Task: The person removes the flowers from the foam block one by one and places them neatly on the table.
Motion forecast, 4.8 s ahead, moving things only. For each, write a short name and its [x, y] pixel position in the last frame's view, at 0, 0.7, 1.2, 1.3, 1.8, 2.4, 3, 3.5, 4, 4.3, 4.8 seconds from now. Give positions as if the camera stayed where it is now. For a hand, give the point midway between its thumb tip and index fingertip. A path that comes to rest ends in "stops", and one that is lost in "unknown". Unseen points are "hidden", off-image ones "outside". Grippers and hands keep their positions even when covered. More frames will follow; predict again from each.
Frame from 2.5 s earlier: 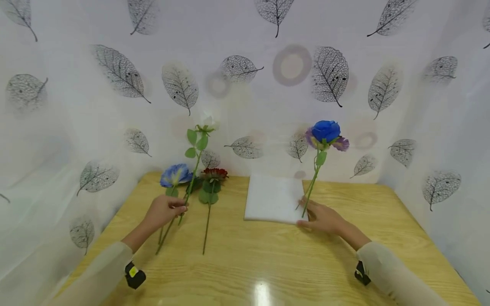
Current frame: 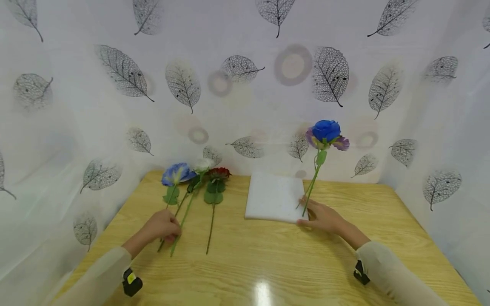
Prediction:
left hand: [178, 235] [183, 233] [185, 227] [188, 221] [229, 205] [286, 202] [308, 203] stops

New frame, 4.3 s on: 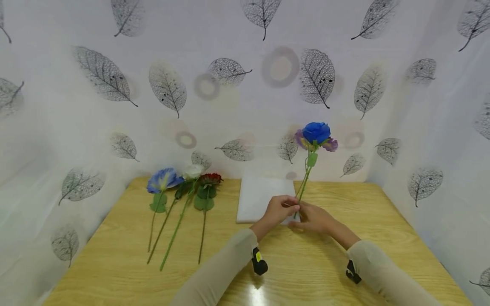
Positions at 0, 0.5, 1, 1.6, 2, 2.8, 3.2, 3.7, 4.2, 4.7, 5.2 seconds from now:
deep blue rose with green stem: [311, 166] [312, 166] [312, 166] [311, 166] [312, 167] [312, 167] [312, 167] [311, 167] [311, 167] [311, 165] [313, 153]
left hand: [300, 205] [300, 206] [300, 206] [300, 205] [300, 206] [300, 206] [300, 206] [300, 205] [300, 205] [300, 204] [302, 195]

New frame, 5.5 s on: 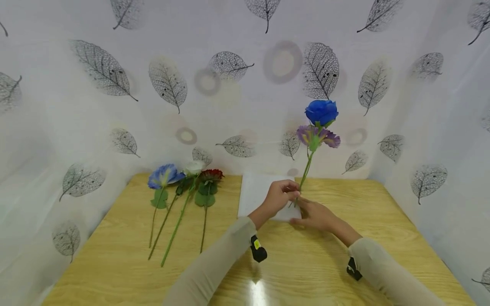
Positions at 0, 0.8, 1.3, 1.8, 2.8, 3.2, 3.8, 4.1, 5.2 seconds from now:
deep blue rose with green stem: [313, 148] [302, 145] [287, 145] [276, 145] [252, 151] [244, 159] [236, 170] [234, 177] [228, 188]
left hand: [301, 191] [290, 190] [278, 189] [270, 188] [247, 191] [237, 198] [227, 209] [224, 214] [219, 225]

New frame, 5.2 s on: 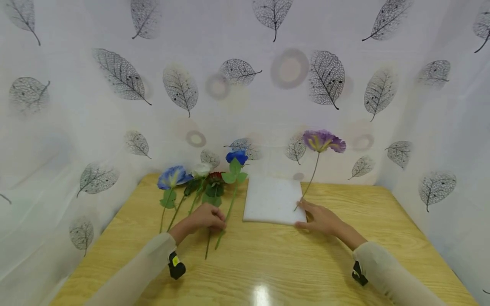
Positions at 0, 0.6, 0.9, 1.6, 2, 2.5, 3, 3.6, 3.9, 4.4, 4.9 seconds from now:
deep blue rose with green stem: [235, 190] [235, 196] stops
left hand: [225, 226] [223, 232] [224, 231] [223, 231] [224, 232] [224, 232] [223, 231] [224, 224] [232, 219] [258, 209] [286, 196]

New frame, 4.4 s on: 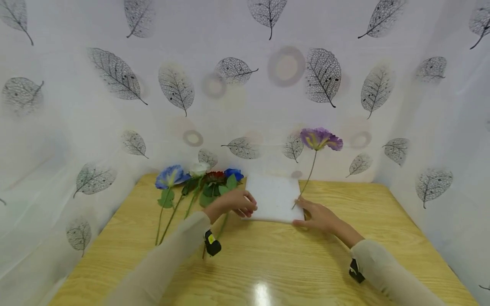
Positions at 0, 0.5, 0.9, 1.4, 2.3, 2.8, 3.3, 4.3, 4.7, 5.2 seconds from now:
purple flower with thin stem: [315, 158] [315, 158] [315, 158] [315, 158] [314, 158] [314, 159] [312, 158] [305, 157] [305, 156] [303, 152]
left hand: [256, 208] [283, 194] [294, 191] [297, 192] [301, 194] [301, 196] [300, 197] [298, 196] stops

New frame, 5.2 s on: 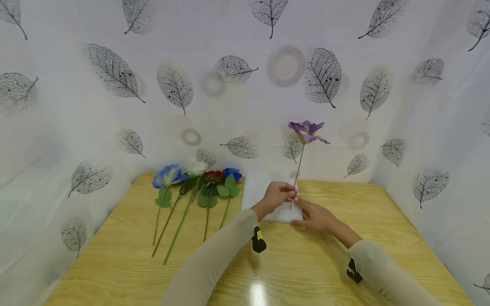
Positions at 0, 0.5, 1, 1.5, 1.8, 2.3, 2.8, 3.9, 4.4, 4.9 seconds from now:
purple flower with thin stem: [302, 152] [302, 149] [290, 147] [275, 146] [263, 143] [237, 140] [208, 139] [164, 160] [156, 171] [153, 184]
left hand: [297, 193] [295, 191] [283, 188] [270, 187] [258, 185] [233, 181] [202, 179] [155, 200] [148, 210] [144, 218]

